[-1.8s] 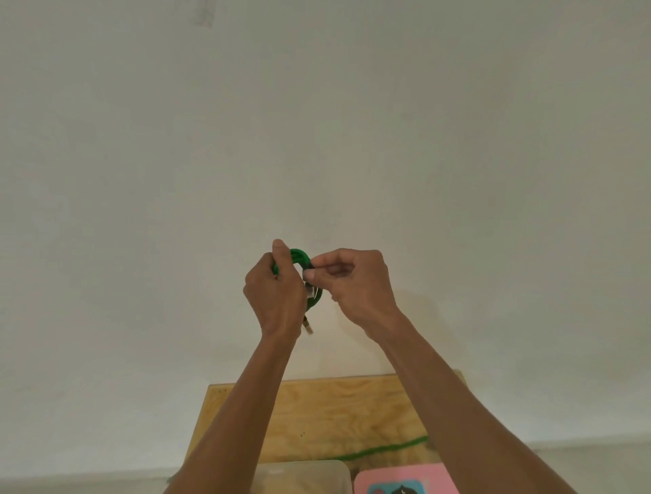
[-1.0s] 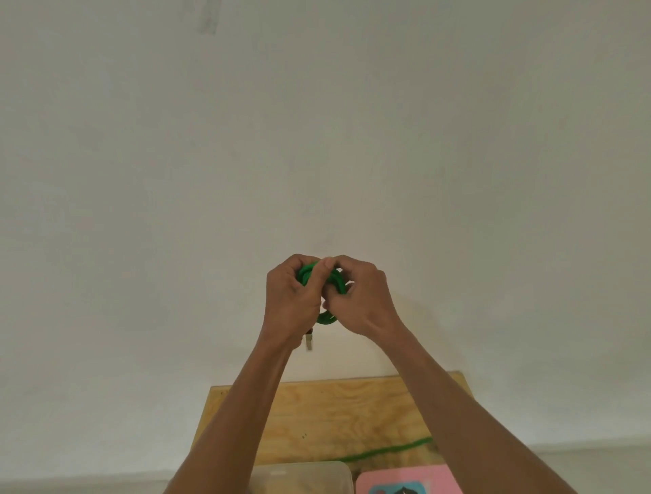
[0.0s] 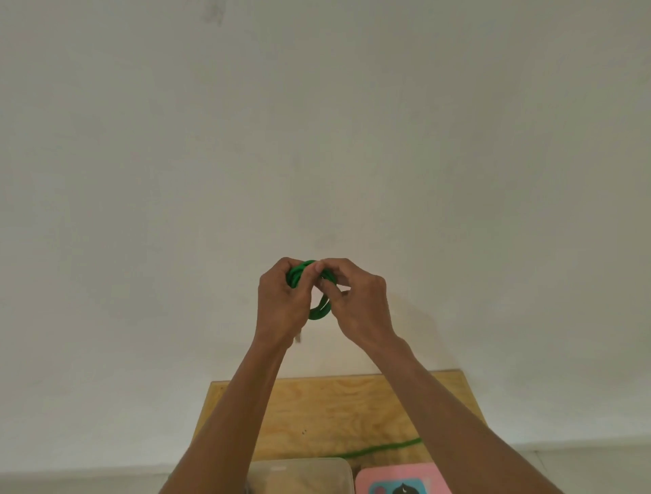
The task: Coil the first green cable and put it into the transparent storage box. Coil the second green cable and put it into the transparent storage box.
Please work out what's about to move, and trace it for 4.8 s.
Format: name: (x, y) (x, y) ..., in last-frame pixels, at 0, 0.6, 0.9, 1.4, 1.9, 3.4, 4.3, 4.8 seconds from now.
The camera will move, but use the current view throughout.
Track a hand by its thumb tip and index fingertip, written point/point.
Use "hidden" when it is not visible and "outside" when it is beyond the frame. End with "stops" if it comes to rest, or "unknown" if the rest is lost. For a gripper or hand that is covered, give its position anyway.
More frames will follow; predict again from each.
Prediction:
green cable: (311, 285) (322, 294) (339, 326) (315, 413) outside outside stops
green cable: (376, 448) (376, 448) (376, 448) (376, 448) (376, 448) (376, 448) (374, 434) (324, 358)
left hand: (317, 261)/(315, 273) (303, 271)/(324, 295) (315, 299)/(338, 305) (269, 373)/(281, 379) (228, 479)/(221, 457) (277, 422)/(273, 409) (344, 441)/(343, 436) (281, 369)/(266, 394)
right hand: (320, 278)/(318, 265) (334, 295)/(330, 281) (349, 317)/(349, 303) (329, 394)/(330, 380) (292, 485)/(296, 471) (321, 416)/(323, 407) (400, 427)/(388, 426) (343, 362)/(339, 357)

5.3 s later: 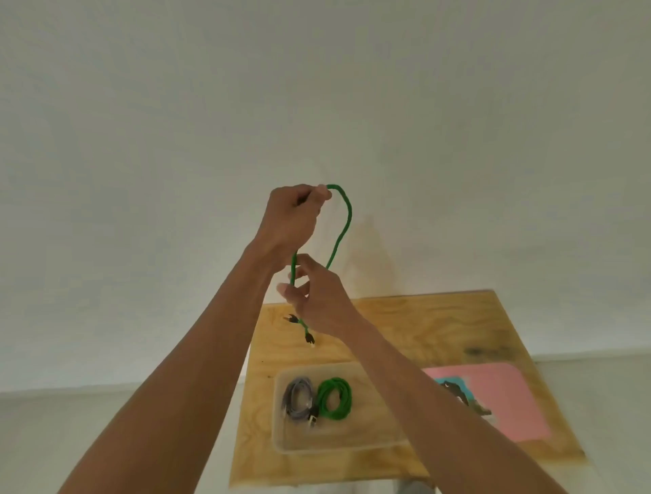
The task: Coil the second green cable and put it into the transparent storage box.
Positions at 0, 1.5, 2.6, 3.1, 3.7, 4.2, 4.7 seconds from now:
green cable: (346, 219) (448, 162) (370, 147) (433, 144) (427, 150) (400, 156) (424, 149)
left hand: (322, 185)/(330, 202) (359, 171)/(378, 169) (361, 65)/(385, 64) (382, 126)/(388, 163) (428, 72)/(448, 79) (383, 110)/(390, 124) (426, 105)/(451, 147)
right hand: (280, 281)/(282, 265) (375, 223)/(367, 223) (363, 163)/(356, 173) (400, 137)/(399, 125) (399, 157)/(401, 164) (410, 161)/(389, 148) (422, 119)/(427, 110)

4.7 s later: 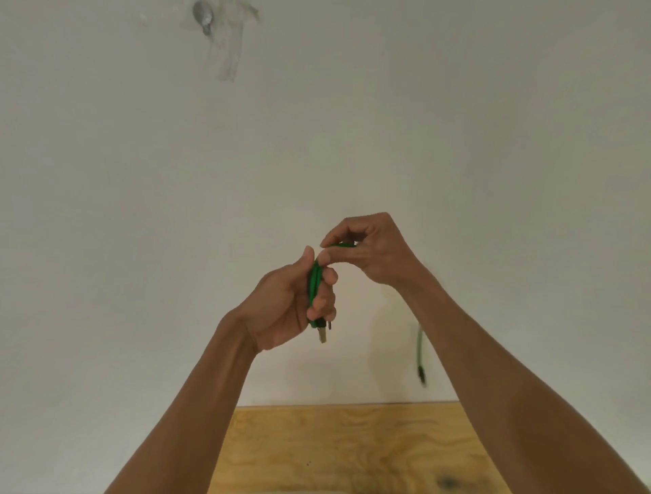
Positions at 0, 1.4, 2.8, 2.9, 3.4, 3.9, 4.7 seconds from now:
green cable: (316, 283) (332, 289) (326, 297) (329, 295) (306, 288) (304, 289) (313, 290)
left hand: (316, 248)/(335, 284) (335, 250)/(355, 280) (319, 243)/(329, 299) (314, 243)/(322, 295) (285, 252)/(293, 288) (292, 252)/(293, 291) (316, 269)/(320, 273)
right hand: (320, 255)/(327, 247) (334, 298)/(333, 309) (320, 254)/(318, 268) (318, 254)/(318, 264) (317, 257)/(305, 261) (300, 285)/(305, 286) (315, 279)/(317, 277)

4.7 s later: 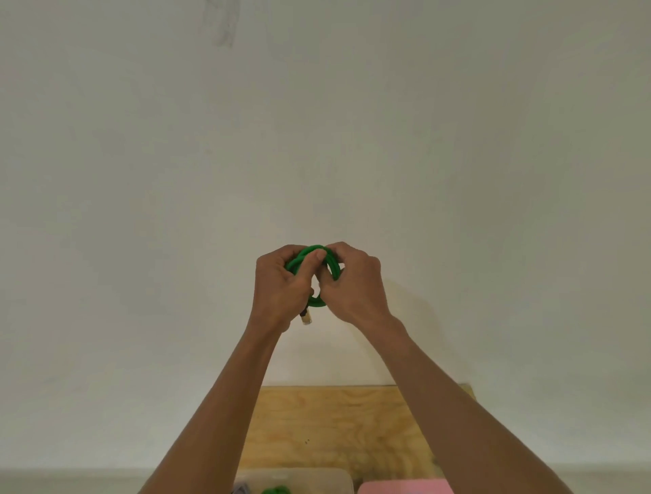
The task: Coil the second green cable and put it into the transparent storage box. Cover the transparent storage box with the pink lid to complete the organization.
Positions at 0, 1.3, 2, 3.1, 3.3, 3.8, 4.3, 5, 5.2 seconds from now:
green cable: (315, 271) (310, 298) (279, 314) (316, 472) (318, 493) outside outside outside outside
left hand: (318, 250)/(322, 254) (296, 265)/(300, 277) (266, 278)/(272, 294) (299, 422)/(300, 443) (269, 445)/(268, 445) outside/(235, 471) outside/(236, 472) (297, 473)/(282, 435) (357, 464)/(341, 429)
right hand: (317, 260)/(319, 259) (315, 283)/(314, 268) (285, 300)/(285, 285) (321, 450)/(325, 434) (328, 471)/(332, 455) outside outside (354, 474)/(364, 449) (409, 472)/(420, 449)

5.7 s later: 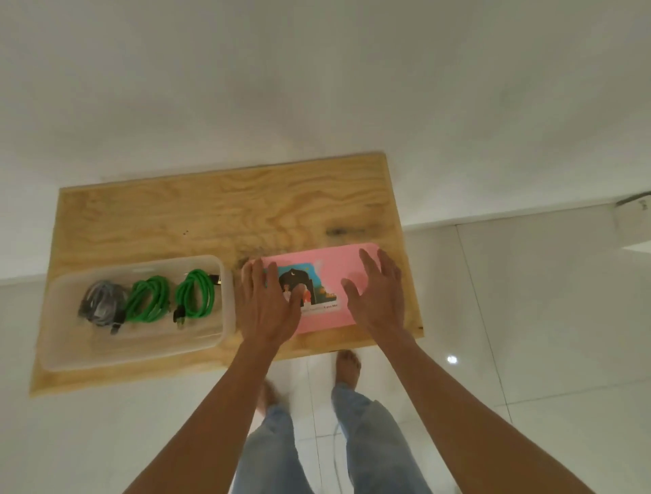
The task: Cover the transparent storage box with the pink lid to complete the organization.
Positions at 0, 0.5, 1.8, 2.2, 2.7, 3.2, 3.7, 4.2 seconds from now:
pink lid with picture: (321, 288) (325, 270) (135, 312) (138, 310) (137, 309) (138, 311) (140, 234) (155, 192)
left hand: (297, 283)/(271, 267) (313, 271)/(264, 251) (116, 322)/(48, 292) (117, 318)/(53, 286) (115, 314)/(62, 279) (111, 320)/(79, 296) (116, 238)/(83, 215) (133, 196)/(101, 175)
right hand: (347, 277)/(366, 248) (356, 267)/(382, 245) (167, 302)/(208, 266) (168, 300)/(206, 264) (164, 304)/(197, 264) (164, 313)/(199, 281) (170, 230)/(203, 206) (180, 188)/(207, 160)

